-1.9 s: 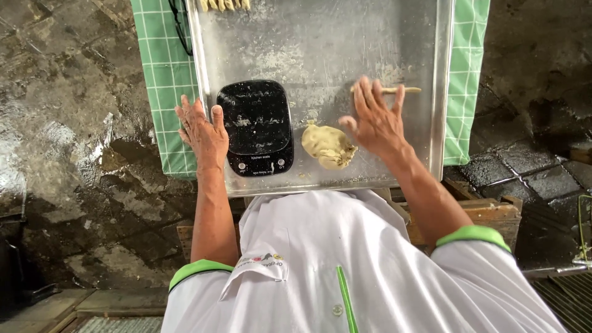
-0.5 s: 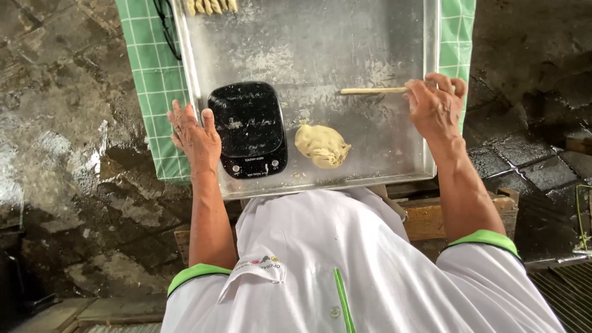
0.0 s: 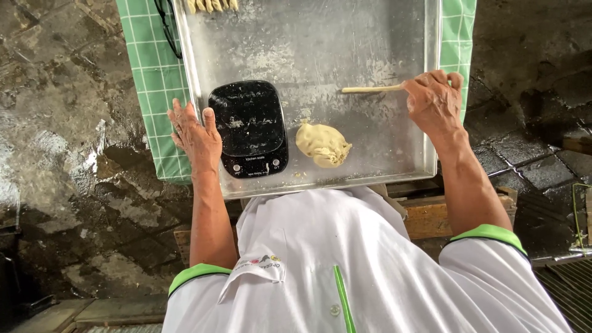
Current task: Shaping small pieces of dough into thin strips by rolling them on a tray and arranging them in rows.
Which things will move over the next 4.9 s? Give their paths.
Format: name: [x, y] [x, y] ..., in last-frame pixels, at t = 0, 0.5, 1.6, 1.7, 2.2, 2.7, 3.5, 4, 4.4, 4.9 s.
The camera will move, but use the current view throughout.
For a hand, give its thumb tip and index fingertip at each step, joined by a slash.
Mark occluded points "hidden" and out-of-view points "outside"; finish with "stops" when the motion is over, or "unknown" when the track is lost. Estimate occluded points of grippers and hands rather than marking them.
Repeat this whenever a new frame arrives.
thin dough strip: [377, 89] [372, 89] [375, 85] [373, 84] [357, 71] [340, 76] [334, 74] [328, 86] [326, 85] [317, 93]
left hand: [207, 108]/[192, 103] [206, 108]/[192, 103] [295, 98]/[305, 86] [321, 97]/[333, 79] [357, 81]/[357, 56] [347, 72]/[345, 75] [332, 69]/[333, 74] [321, 73]/[326, 78] [321, 74]/[324, 80] [322, 79]/[320, 83]
right hand: [414, 92]/[411, 95] [346, 143]/[342, 139] [377, 86]/[373, 80] [379, 86]/[373, 80] [362, 73]/[367, 55] [349, 68]/[355, 58] [336, 84]/[337, 77] [341, 80]/[334, 78] [318, 100]/[323, 77] [313, 111]/[314, 85]

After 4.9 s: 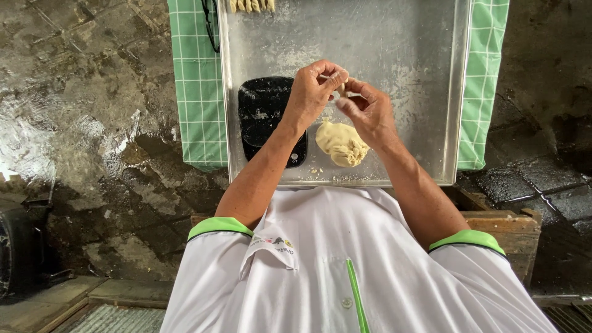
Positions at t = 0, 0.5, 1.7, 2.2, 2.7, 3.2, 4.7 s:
thin dough strip: [341, 88] [338, 92] [339, 84] [341, 90] [339, 95] [333, 101] [335, 106]
left hand: [348, 73]/[346, 78] [344, 72]/[343, 81] [331, 73]/[333, 81] [333, 82]/[334, 87] [328, 85]/[332, 88] [324, 90]/[324, 92] [326, 91]/[326, 96]
right hand: [337, 102]/[339, 81] [342, 98]/[339, 88] [329, 108]/[347, 88] [347, 102]/[352, 96] [351, 100]/[352, 94] [330, 120]/[342, 100] [343, 114]/[342, 109]

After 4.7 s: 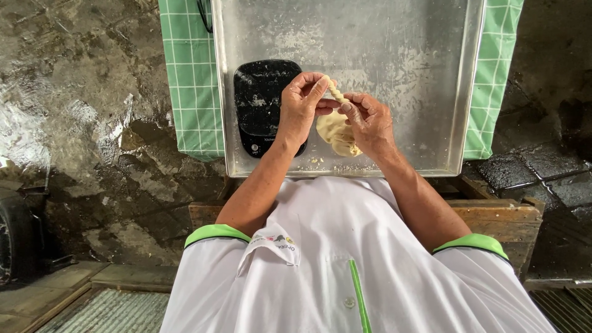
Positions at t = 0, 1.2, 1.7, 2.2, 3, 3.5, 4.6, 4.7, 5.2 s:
thin dough strip: [337, 93] [334, 90] [333, 90] [331, 91] [336, 81] [332, 74] [321, 50] [322, 49] [308, 20]
left hand: [327, 77]/[327, 82] [322, 73]/[322, 78] [321, 73]/[321, 75] [328, 86]/[330, 71] [328, 100]/[340, 96] [325, 94]/[326, 94] [310, 71]/[309, 69] [315, 74]/[312, 70] [304, 42]/[301, 47]
right hand: [344, 102]/[344, 96] [336, 110]/[344, 94] [344, 107]/[342, 105] [346, 107]/[340, 106] [343, 63]/[343, 70] [339, 53]/[340, 61] [314, 59]/[318, 35] [314, 56]/[320, 34] outside/[313, 7]

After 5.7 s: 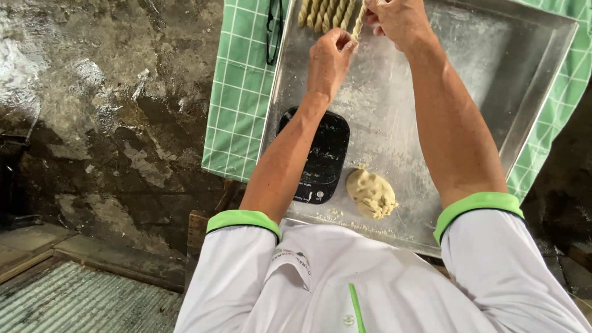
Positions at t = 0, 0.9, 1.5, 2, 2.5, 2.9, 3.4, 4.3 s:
left hand: [357, 43]/[355, 47] [355, 38]/[350, 45] [349, 53]/[344, 41] [351, 48]/[342, 40] [347, 45]/[343, 43] [333, 66]/[333, 75] [319, 91]/[314, 97] [362, 147]/[364, 146]

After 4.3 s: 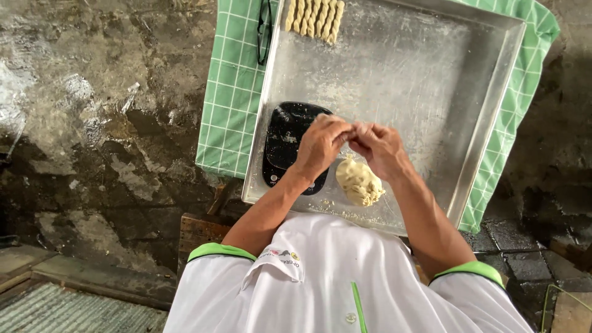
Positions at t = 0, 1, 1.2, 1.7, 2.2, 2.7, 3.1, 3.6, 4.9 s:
small piece of dough: hidden hidden [378, 194] [381, 187] [393, 178] [384, 181] [375, 177] [371, 173] [307, 143]
left hand: [349, 135]/[351, 134] [357, 200]/[370, 185] [366, 202]/[373, 185] [365, 199]/[374, 180] [378, 199]/[385, 176] [383, 187]/[387, 173] [373, 177]/[375, 171] [371, 177]/[366, 174] [301, 145]/[300, 126]
right hand: [360, 129]/[355, 132] [370, 207]/[379, 187] [371, 198]/[374, 187] [384, 194]/[383, 183] [397, 186]/[396, 179] [386, 177]/[383, 178] [371, 185]/[378, 177] [376, 176]/[379, 167] [421, 164]/[410, 163]

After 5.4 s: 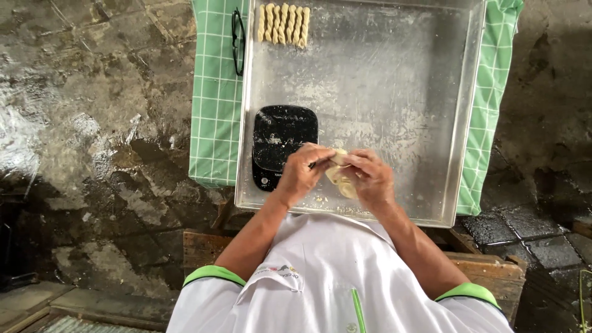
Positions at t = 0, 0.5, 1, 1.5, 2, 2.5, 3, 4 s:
small piece of dough: [339, 157] [347, 161] [359, 160] [357, 167] [369, 159] [352, 169] [358, 162] [377, 165]
left hand: [335, 166]/[336, 158] [347, 167]/[345, 161] [355, 165]/[355, 164] [355, 161]/[354, 173] [369, 164]/[359, 161] [363, 175]/[361, 165] [370, 169]/[370, 159] [373, 165]/[376, 167]
right hand: [340, 171]/[343, 157] [355, 166]/[357, 159] [363, 160]/[366, 155] [358, 175]/[364, 164] [379, 156]/[366, 153] [363, 167]/[362, 166] [373, 160]/[369, 154] [371, 172]/[373, 156]

